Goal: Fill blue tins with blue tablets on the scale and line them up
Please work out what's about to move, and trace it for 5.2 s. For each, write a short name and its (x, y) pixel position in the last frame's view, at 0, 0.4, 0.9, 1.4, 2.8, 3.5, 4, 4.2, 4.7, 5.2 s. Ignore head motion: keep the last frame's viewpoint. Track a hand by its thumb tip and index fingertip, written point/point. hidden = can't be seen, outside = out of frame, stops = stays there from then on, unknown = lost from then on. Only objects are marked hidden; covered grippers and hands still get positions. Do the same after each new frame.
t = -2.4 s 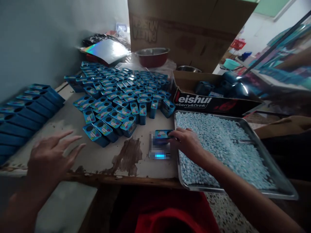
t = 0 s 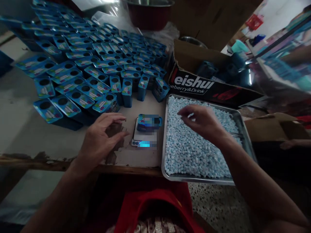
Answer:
pinch of blue tablets: hidden hidden (184, 128) (165, 118) hidden hidden hidden hidden hidden hidden
left hand: (130, 131)/(128, 120) (138, 136)/(135, 126) (132, 138)/(131, 129) (116, 137)/(116, 130) (156, 118)/(154, 118) (124, 125)/(124, 122) (122, 131)/(120, 125) (123, 133)/(119, 124) (134, 133)/(129, 120) (131, 133)/(126, 120)
right hand: (181, 121)/(176, 119) (184, 148)/(180, 148) (182, 133)/(179, 132) (164, 122)/(156, 122) (159, 134)/(161, 139) (165, 122)/(161, 118) (180, 129)/(179, 127) (171, 120)/(171, 121) (181, 117)/(180, 118) (166, 117)/(155, 119)

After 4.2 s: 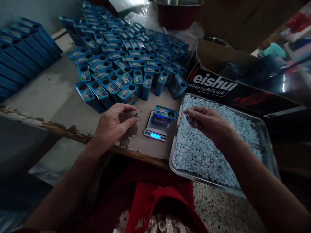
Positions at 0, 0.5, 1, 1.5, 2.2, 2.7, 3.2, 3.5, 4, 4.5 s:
left hand: (138, 118)/(135, 110) (148, 121)/(145, 108) (146, 120)/(142, 108) (141, 121)/(138, 111) (143, 122)/(141, 112) (145, 120)/(143, 111) (146, 121)/(144, 112) (149, 122)/(147, 113) (141, 120)/(139, 111) (153, 117)/(156, 100)
right hand: (186, 112)/(185, 115) (196, 110)/(195, 112) (180, 110)/(169, 111) (168, 111)/(159, 112) (188, 140)/(184, 142) (189, 125)/(187, 121) (184, 139)/(180, 136) (191, 134)/(189, 132) (189, 118)/(187, 117) (192, 141)/(189, 134)

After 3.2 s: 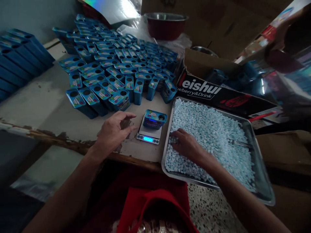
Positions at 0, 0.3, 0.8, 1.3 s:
left hand: (137, 125)/(136, 116) (141, 125)/(138, 117) (132, 123)/(131, 115) (145, 121)/(146, 104)
right hand: (176, 141)/(172, 139) (182, 136)/(180, 134) (178, 120)/(177, 120) (184, 143)/(182, 136)

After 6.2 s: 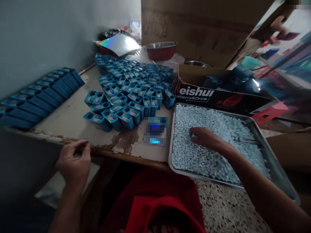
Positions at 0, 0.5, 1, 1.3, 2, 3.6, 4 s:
pinch of blue tablets: hidden (195, 132) (170, 114) (169, 116) hidden hidden hidden
right hand: (195, 137)/(190, 137) (189, 134)/(190, 133) (168, 119)/(164, 120) (166, 121)/(159, 119) (192, 126)/(191, 124) (190, 144)/(185, 142) (192, 135)/(192, 136)

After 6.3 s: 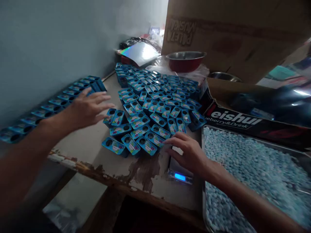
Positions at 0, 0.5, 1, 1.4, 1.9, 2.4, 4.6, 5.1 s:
blue tin: (155, 140) (156, 142) (181, 159) (188, 156) (188, 156) (188, 156) hidden hidden
blue tin: (147, 147) (147, 147) (147, 147) (147, 147) (147, 147) (147, 147) (174, 150) (188, 159)
left hand: (112, 114)/(113, 107) (127, 163)/(132, 158) (139, 168)/(143, 162) (137, 171)/(141, 166) (163, 172)/(172, 167) (177, 167)/(179, 153) unknown
right hand: (168, 147)/(163, 145) (163, 145)/(158, 147) (172, 152)/(192, 156) (215, 155)/(219, 151) (235, 179)/(234, 179) (235, 175)/(230, 173) (182, 150)/(180, 152) (199, 163)/(199, 164)

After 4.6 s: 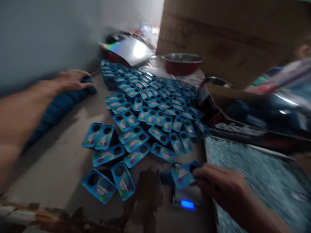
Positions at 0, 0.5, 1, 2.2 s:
blue tin: (184, 175) (199, 184) (196, 181) (194, 181)
right hand: (197, 180)/(195, 183) (216, 194)/(216, 195) (255, 201)/(253, 189) (234, 199)/(229, 195)

